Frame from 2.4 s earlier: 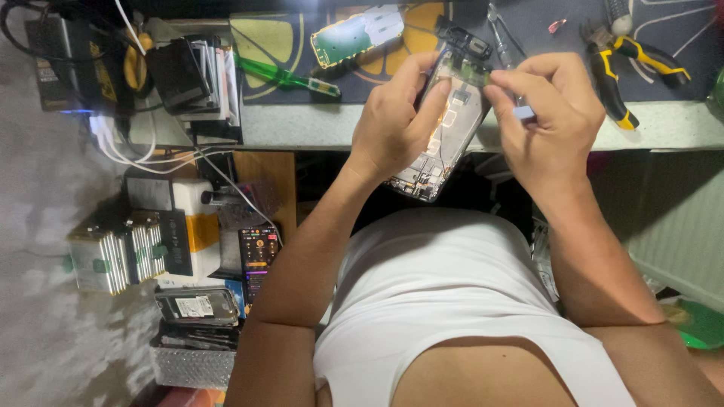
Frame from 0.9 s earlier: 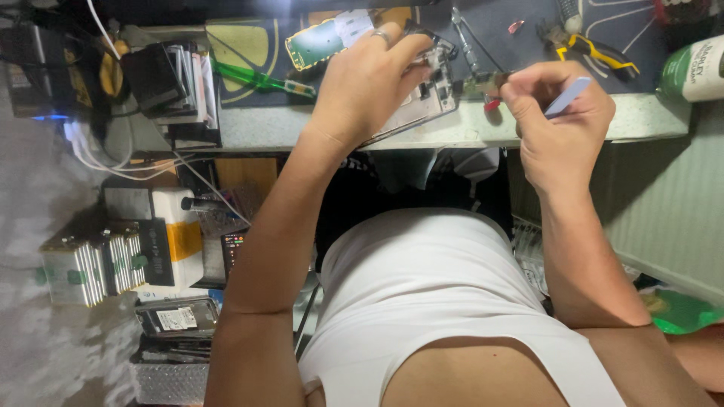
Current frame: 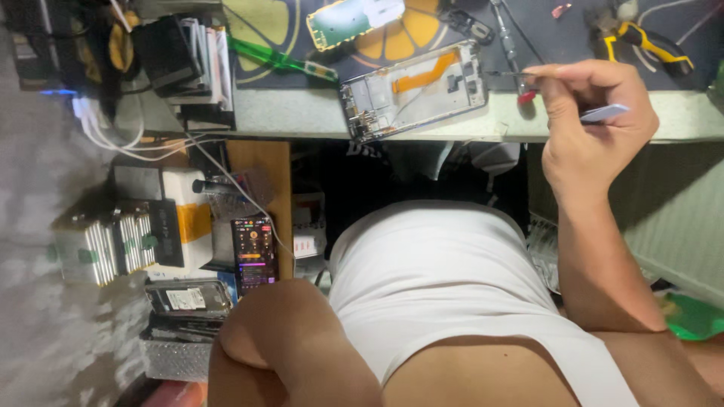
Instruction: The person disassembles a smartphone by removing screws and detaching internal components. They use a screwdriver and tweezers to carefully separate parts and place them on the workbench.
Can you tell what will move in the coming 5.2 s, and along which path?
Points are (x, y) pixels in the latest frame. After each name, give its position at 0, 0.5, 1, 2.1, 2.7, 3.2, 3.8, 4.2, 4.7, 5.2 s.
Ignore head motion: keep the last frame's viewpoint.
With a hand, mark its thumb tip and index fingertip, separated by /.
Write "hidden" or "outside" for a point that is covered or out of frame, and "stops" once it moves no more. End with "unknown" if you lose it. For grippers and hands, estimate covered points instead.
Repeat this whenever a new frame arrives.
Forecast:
small green circuit board: (509, 76) (509, 78) (499, 89) (339, 60) (378, 44) (382, 43) (389, 39) (396, 35) (394, 41) (390, 41)
light blue tweezers: (602, 114) (598, 110) (585, 121) (528, 31) (514, 33) stops
orange flex cable: (427, 75) (427, 75) (427, 75) (427, 75) (427, 75) (427, 75) (363, 93) (397, 80) (441, 64) (483, 53)
left hand: (438, 174)/(430, 167) (456, 207)/(466, 204) (455, 111)/(459, 86) (331, 74)/(327, 59) (361, 70)/(362, 61) (365, 70)/(362, 58) (370, 69)/(367, 58) (374, 63)/(371, 54) (373, 65)/(374, 59) (370, 66)/(373, 62)
right hand: (549, 76)/(563, 81) (538, 84)/(551, 93) (526, 94)/(544, 97) (548, 63)/(538, 45) (454, 90)/(451, 73) (403, 107)/(406, 106) (383, 113)/(398, 106) (428, 65)/(432, 76) (484, 41)/(485, 54) (538, 36)/(530, 48)

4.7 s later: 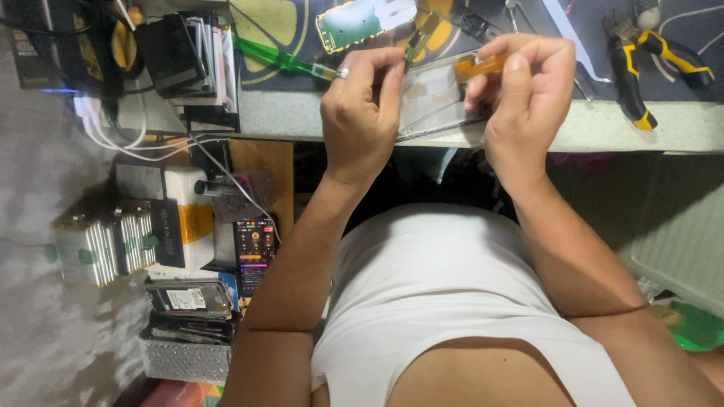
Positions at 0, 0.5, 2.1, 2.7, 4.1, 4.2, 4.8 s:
small green circuit board: (422, 36) (418, 37) hidden outside outside outside outside
orange flex cable: (481, 67) (526, 49) outside outside outside outside outside
left hand: (399, 62)/(400, 55) (395, 62)/(398, 58) outside outside outside outside outside
right hand: (517, 39)/(517, 53) (577, 35)/(566, 47) outside outside outside outside outside

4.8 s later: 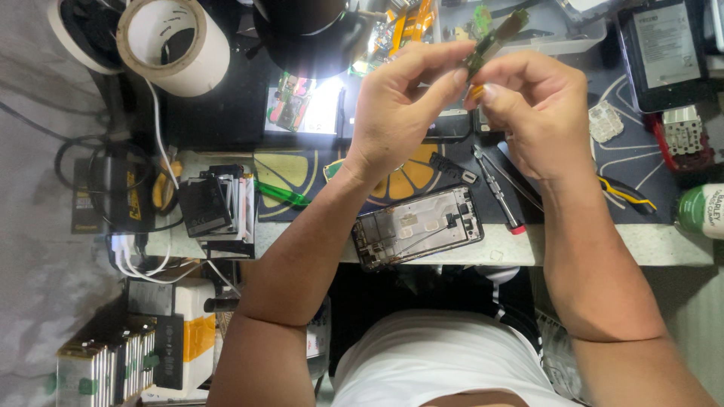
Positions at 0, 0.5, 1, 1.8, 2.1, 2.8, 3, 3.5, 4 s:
small green circuit board: (496, 42) (491, 44) (487, 44) (496, 45) (500, 51) (499, 53) (498, 56) (499, 54) (490, 57)
left hand: (461, 79)/(469, 47) (457, 79)/(467, 48) (458, 81)/(461, 47) (463, 83)/(469, 51) (462, 86)/(473, 55) (463, 86)/(471, 59) (462, 86)/(471, 57) (463, 85)/(473, 57) (459, 88)/(464, 65)
right hand: (486, 91)/(484, 84) (484, 89)/(482, 74) (477, 101)/(486, 87) (477, 84)/(481, 84) (478, 83)/(484, 87) (478, 87)/(482, 89) (476, 87)/(484, 89) stops

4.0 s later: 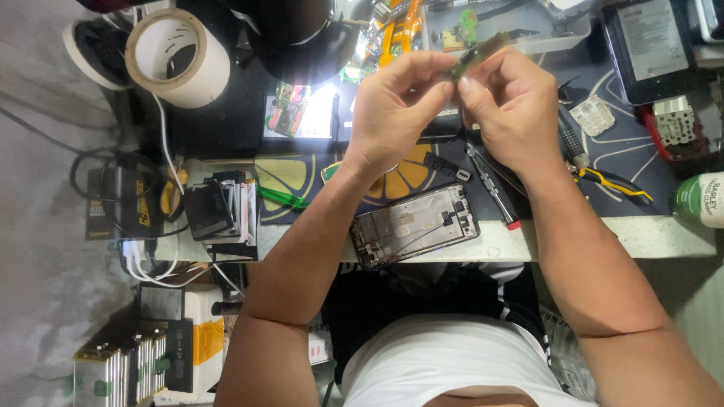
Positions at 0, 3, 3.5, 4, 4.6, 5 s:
opened smartphone frame: (414, 226) (414, 226) (409, 251) (466, 203) (470, 164) (471, 156)
right hand: (462, 81)/(470, 82) (480, 220)/(478, 189) (437, 274)/(428, 220) (465, 235)/(493, 185) (498, 105)/(499, 93) (487, 107)/(488, 91)

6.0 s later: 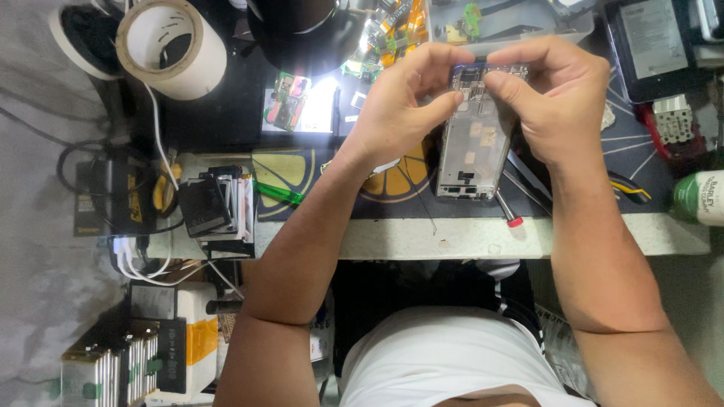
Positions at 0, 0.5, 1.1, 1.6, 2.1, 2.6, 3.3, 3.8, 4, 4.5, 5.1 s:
silver screwdriver with red cap: (503, 205) (503, 205) (503, 205) (525, 201) (600, 110) (548, 56) (546, 79) (534, 88) (527, 90) (521, 77) (558, 68)
left hand: (462, 99)/(470, 59) (463, 95)/(470, 59) (453, 80)/(458, 69) (457, 91)/(467, 51) (461, 92)/(467, 52) (467, 95)/(474, 63) (470, 96)/(471, 49) (468, 96)/(471, 51) (468, 96)/(470, 53) (468, 97)/(474, 55) (475, 101)/(477, 55)
right hand: (488, 77)/(496, 64) (489, 73)/(496, 61) (594, 124)/(597, 133) (526, 204)/(531, 194) (617, 100)/(634, 85) (546, 56)/(595, 22) (520, 80)/(575, 55) (508, 87)/(545, 65) (498, 82)/(535, 59) (497, 89)/(526, 62) (507, 91)/(553, 52)

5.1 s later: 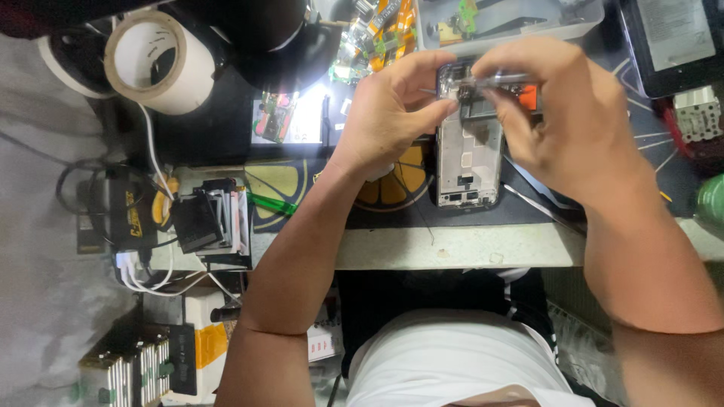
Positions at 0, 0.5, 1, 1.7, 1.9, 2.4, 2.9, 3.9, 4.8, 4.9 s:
silver screwdriver with red cap: (506, 80) (492, 90) (497, 81) (533, 51) (537, 51) (536, 50) (524, 55) (532, 60) (531, 62) (516, 70)
left hand: (454, 105)/(455, 59) (452, 105)/(454, 58) (450, 104)/(452, 58) (453, 109)/(450, 75) (450, 104)/(448, 88) (441, 82)/(445, 84) (437, 81)/(451, 84) (439, 100)/(449, 57) stops
right hand: (477, 97)/(515, 58) (464, 103)/(498, 70) (475, 90)/(515, 59) (512, 78)/(560, 31) (518, 72)/(567, 12) (517, 71)/(563, 11) (505, 78)/(537, 33) (508, 77)/(554, 42) (505, 71)/(546, 40) (497, 69)/(536, 43)

